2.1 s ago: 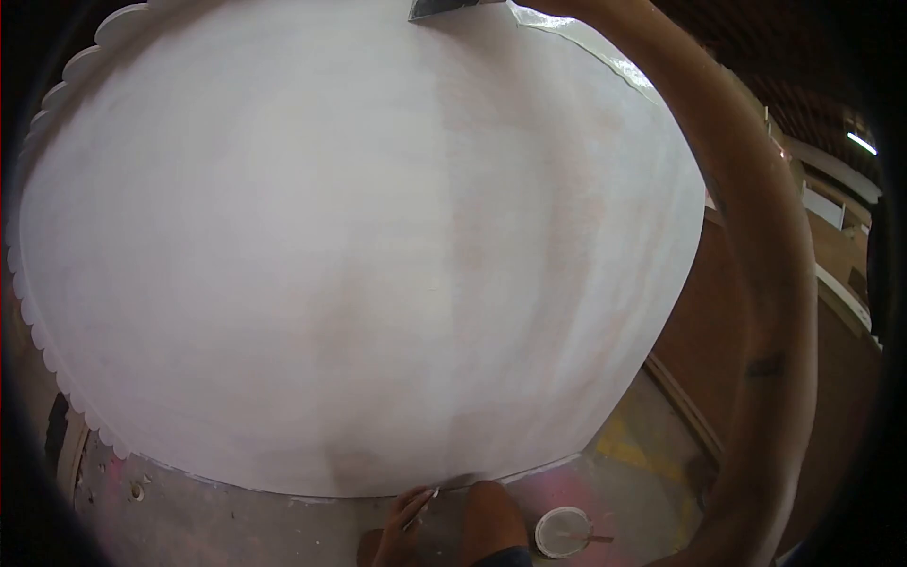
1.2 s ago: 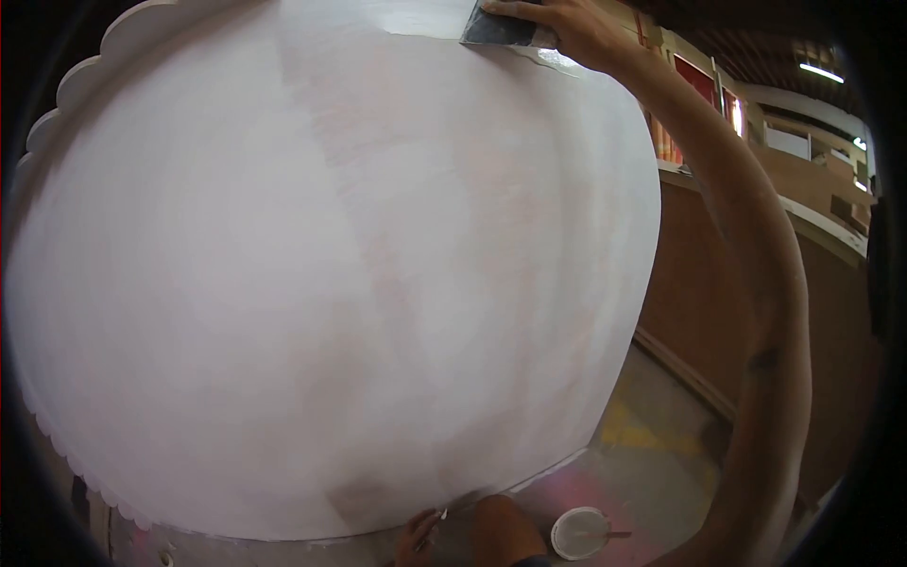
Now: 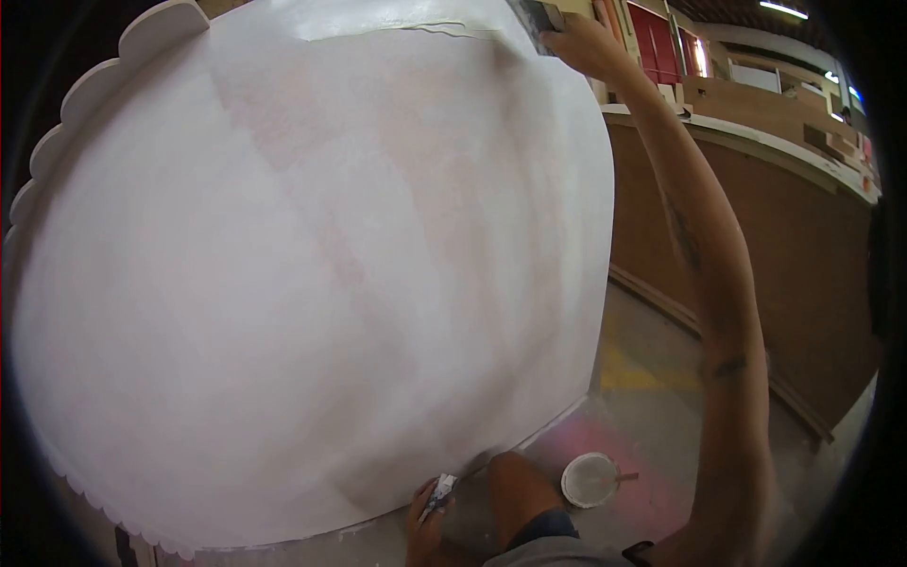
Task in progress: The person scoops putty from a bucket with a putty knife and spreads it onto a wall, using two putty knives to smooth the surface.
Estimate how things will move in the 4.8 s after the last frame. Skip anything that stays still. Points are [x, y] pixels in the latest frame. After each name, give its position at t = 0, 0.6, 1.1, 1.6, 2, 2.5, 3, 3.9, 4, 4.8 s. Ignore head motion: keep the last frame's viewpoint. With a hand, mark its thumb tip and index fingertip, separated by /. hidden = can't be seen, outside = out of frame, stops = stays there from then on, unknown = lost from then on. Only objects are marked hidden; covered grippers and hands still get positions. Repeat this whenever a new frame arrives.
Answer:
metal putty knife: [536, 21] [382, 13] [185, 83] [172, 69] [186, 117] [377, 514] [530, 9] [184, 145] [176, 198] [459, 436]
putty-smeared metal putty knife: [438, 496] [418, 507] [407, 516] [409, 533] [405, 528] [351, 484] [380, 494] [377, 498] [373, 503] [417, 435]
left hand: [442, 512]/[439, 485] [423, 522]/[415, 498] [416, 531]/[402, 508] [417, 547]/[405, 528] [411, 547]/[404, 531] [328, 503]/[351, 470] [337, 495]/[359, 475] [348, 508]/[361, 488] [362, 517]/[350, 494] [420, 460]/[413, 429]
right hand: [556, 35]/[550, 22] [401, 5]/[407, 6] [196, 104]/[204, 94] [190, 72]/[192, 48] [222, 102]/[209, 100] [397, 526]/[355, 507] [527, 27]/outside [213, 147]/[200, 127] [230, 215]/[194, 198] [476, 426]/[456, 418]

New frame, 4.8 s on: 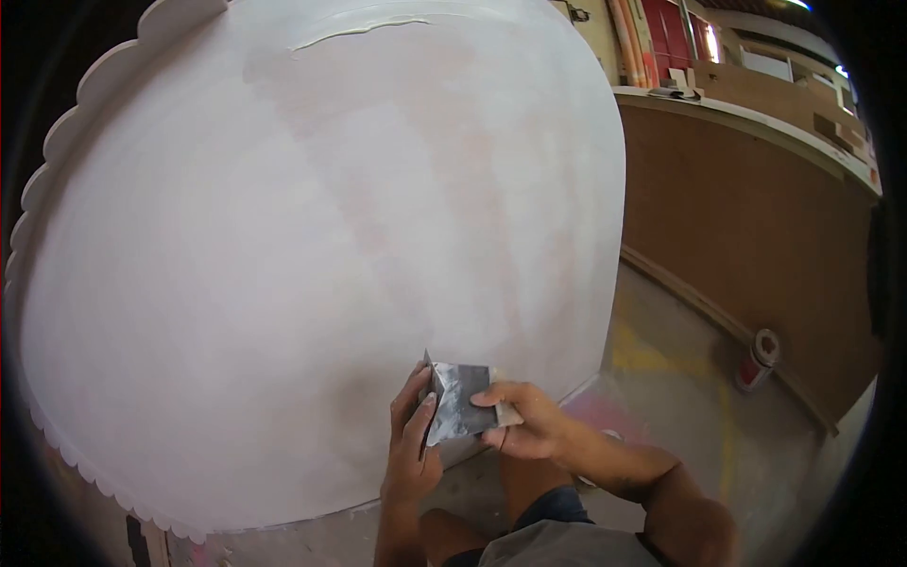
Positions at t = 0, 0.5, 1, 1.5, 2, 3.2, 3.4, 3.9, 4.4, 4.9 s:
metal putty knife: [468, 400] [546, 38] [529, 19] [383, 16] [222, 84] [248, 33] [252, 26] [212, 149] [543, 16] [286, 63]
putty-smeared metal putty knife: [427, 397] [444, 440] [432, 450] [431, 451] [428, 462] [432, 469] [429, 471] [435, 484] [439, 474] [443, 469]
left hand: [429, 424]/[423, 389] [435, 466]/[455, 437] [426, 471]/[440, 444] [426, 472]/[441, 445] [426, 477]/[435, 450] [436, 484]/[443, 453] [433, 486]/[441, 455] [440, 498]/[444, 469] [444, 488]/[446, 458] [448, 481]/[449, 455]
right hand: [485, 389]/[465, 382] [542, 47]/[543, 48] [524, 25]/[528, 26] [392, 4]/[402, 4] [243, 105]/[247, 92] [333, 12]/[339, 5] [263, 49]/[268, 46] [244, 149]/[251, 140] [539, 25]/[545, 28] [289, 58]/[312, 56]

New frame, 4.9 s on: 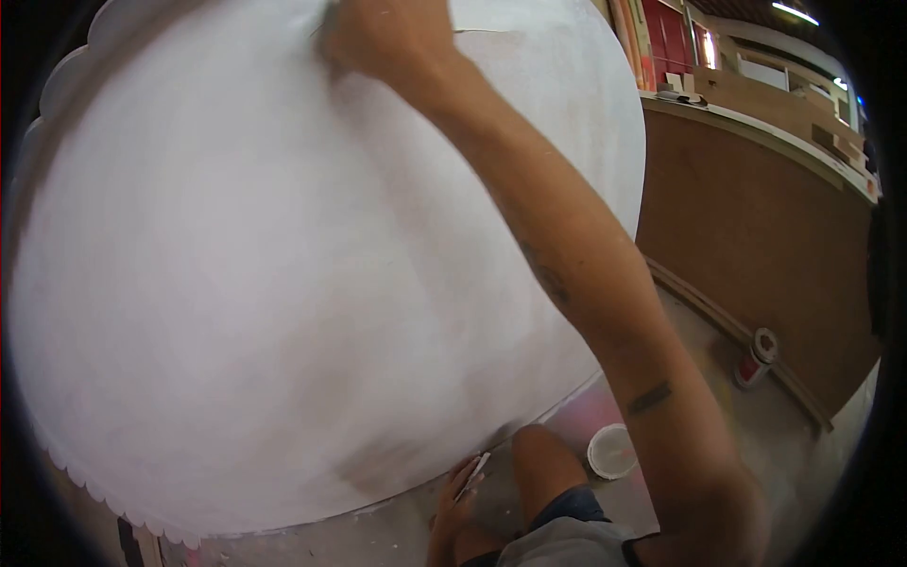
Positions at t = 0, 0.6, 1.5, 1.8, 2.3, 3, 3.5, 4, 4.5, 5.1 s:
metal putty knife: [332, 21] [301, 135] [513, 413] [600, 203] [555, 27] [442, 9] [283, 105] [596, 18] outside [360, 77]
putty-smeared metal putty knife: [472, 475] [455, 453] [478, 419] [497, 442] [476, 459] [473, 456] [468, 468] [473, 473] [467, 472] [471, 479]
left hand: [477, 487]/[479, 460] [424, 467]/[439, 441] [477, 442]/[471, 408] [485, 469]/[514, 438] [473, 479]/[487, 449] [468, 474]/[484, 444] [467, 482]/[477, 453] [477, 485]/[483, 455] [471, 484]/[478, 453] [477, 491]/[479, 461]
right hand: [338, 16]/[362, 18] [351, 154]/[324, 138] [541, 391]/[522, 382] [612, 202]/[596, 196] [564, 43]/[567, 41] [451, 41]/[460, 31] [319, 139]/[322, 123] [593, 35]/[590, 32] [440, 7]/[445, 2] [414, 91]/[412, 75]

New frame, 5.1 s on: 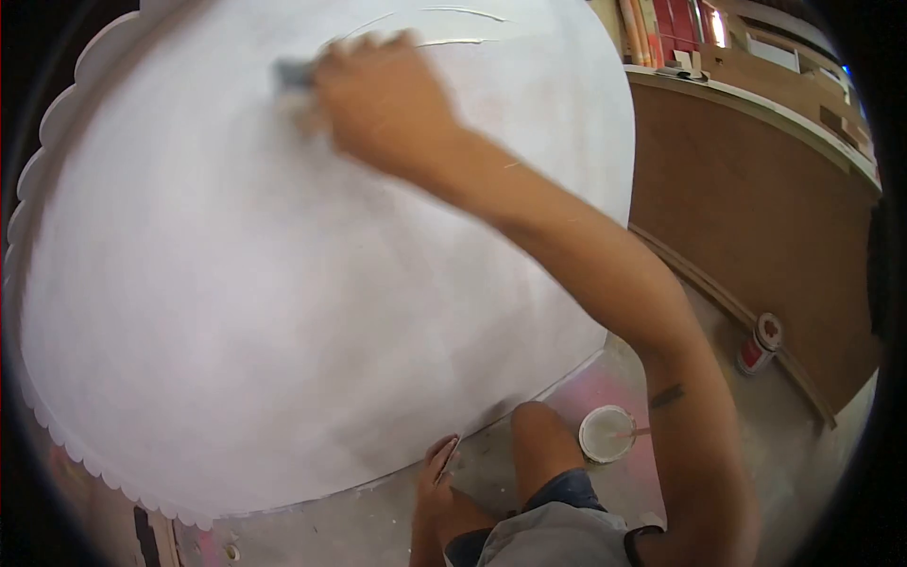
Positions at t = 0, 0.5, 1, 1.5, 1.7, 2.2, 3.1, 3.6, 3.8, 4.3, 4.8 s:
metal putty knife: [300, 85] [508, 4] [242, 105] [392, 292] [468, 416] [484, 385] [567, 41] [437, 41] [331, 81] [318, 196] [562, 18]
putty-smeared metal putty knife: [446, 458] [446, 453] [434, 446] [422, 424] [429, 404] [448, 394] [460, 443] [452, 448] [457, 450] [459, 459] [461, 458]
left hand: [452, 470]/[454, 441] [449, 463]/[454, 435] [437, 456]/[432, 429] [383, 430]/[400, 409] [382, 419]/[408, 397] [450, 413]/[441, 381] [449, 466]/[470, 441] [446, 467]/[462, 442] [453, 463]/[466, 441] [459, 473]/[468, 445] [462, 475]/[469, 445]
right hand: [350, 91]/[350, 75] [510, 23]/[519, 23] [277, 131]/[283, 129] [412, 311]/[370, 294] [452, 422]/[432, 410] [511, 376]/[490, 371] [566, 57]/[569, 52] [451, 71]/[456, 58] [355, 110]/[361, 97] [359, 197]/[353, 188] [558, 36]/[563, 38]

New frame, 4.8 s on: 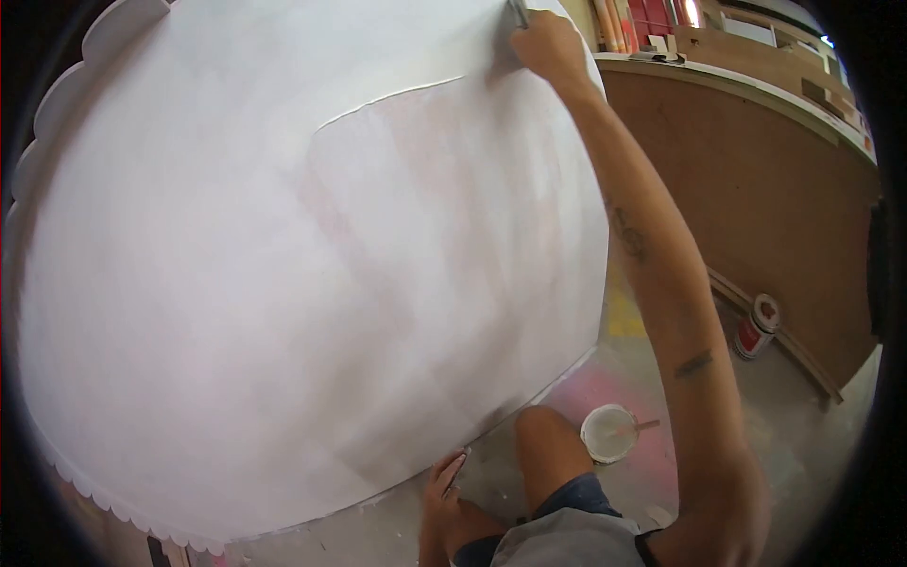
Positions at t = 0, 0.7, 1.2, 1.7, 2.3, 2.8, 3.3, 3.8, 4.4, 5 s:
metal putty knife: [520, 14] [229, 192] [452, 463] [489, 394] [536, 59] [526, 53] [282, 156] [299, 197] [448, 55] [255, 234]
putty-smeared metal putty knife: [455, 471] [438, 452] [407, 442] [451, 398] [454, 450] [455, 451] [443, 461] [447, 464] [444, 465] [440, 474]
left hand: [458, 487]/[461, 458] [436, 465]/[426, 440] [376, 448]/[399, 427] [447, 425]/[441, 398] [446, 468]/[462, 443] [451, 468]/[463, 442] [436, 474]/[447, 449] [445, 481]/[450, 454] [449, 473]/[451, 448] [443, 484]/[446, 456]
right hand: [517, 34]/[524, 35] [258, 212]/[261, 204] [460, 457]/[420, 456] [510, 381]/[491, 371] [535, 73]/[540, 68] [525, 74]/[530, 68] [312, 183]/[317, 169] [337, 215]/[341, 192] [455, 72]/[461, 69] [283, 247]/[286, 231]

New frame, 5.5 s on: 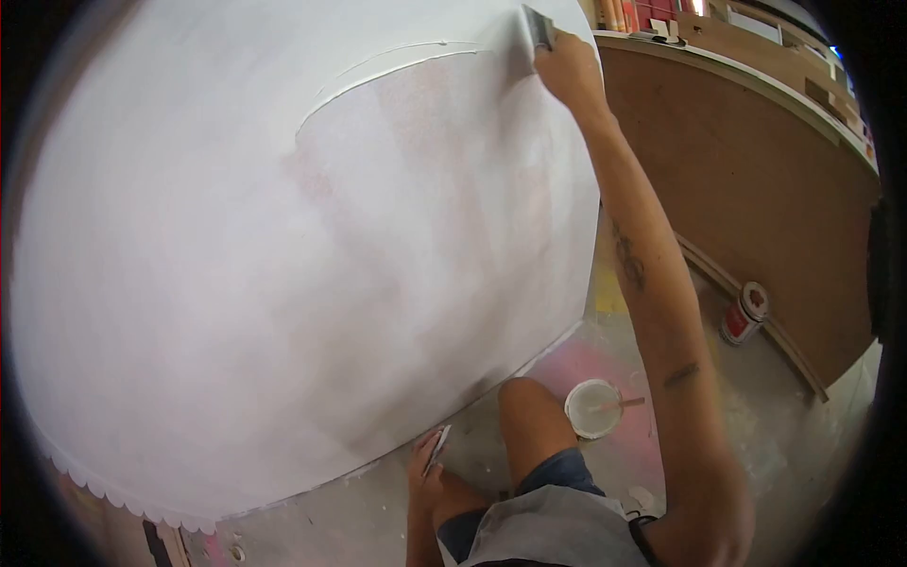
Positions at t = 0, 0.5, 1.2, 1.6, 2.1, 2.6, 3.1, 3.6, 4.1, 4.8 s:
metal putty knife: [539, 30] [348, 56] [259, 277] [403, 411] [450, 377] [534, 51] [526, 53] [292, 153] [278, 284] [548, 82]
putty-smeared metal putty knife: [437, 448] [439, 442] [401, 422] [376, 417] [409, 395] [445, 430] [444, 435] [439, 438] [404, 420] [417, 417]
left hand: [439, 468]/[440, 436] [443, 458]/[444, 428] [380, 435]/[389, 410] [332, 417]/[354, 399] [422, 416]/[427, 394] [439, 448]/[454, 421] [439, 449]/[452, 424] [439, 448]/[448, 422] [395, 432]/[395, 407] [367, 421]/[396, 398]
right hand: [537, 49]/[539, 45] [364, 92]/[376, 77] [295, 284]/[264, 258] [393, 415]/[366, 397] [472, 365]/[457, 357] [534, 71]/[536, 59] [529, 74]/[532, 62] [315, 186]/[322, 167] [314, 290]/[304, 265] [549, 115]/[539, 76]

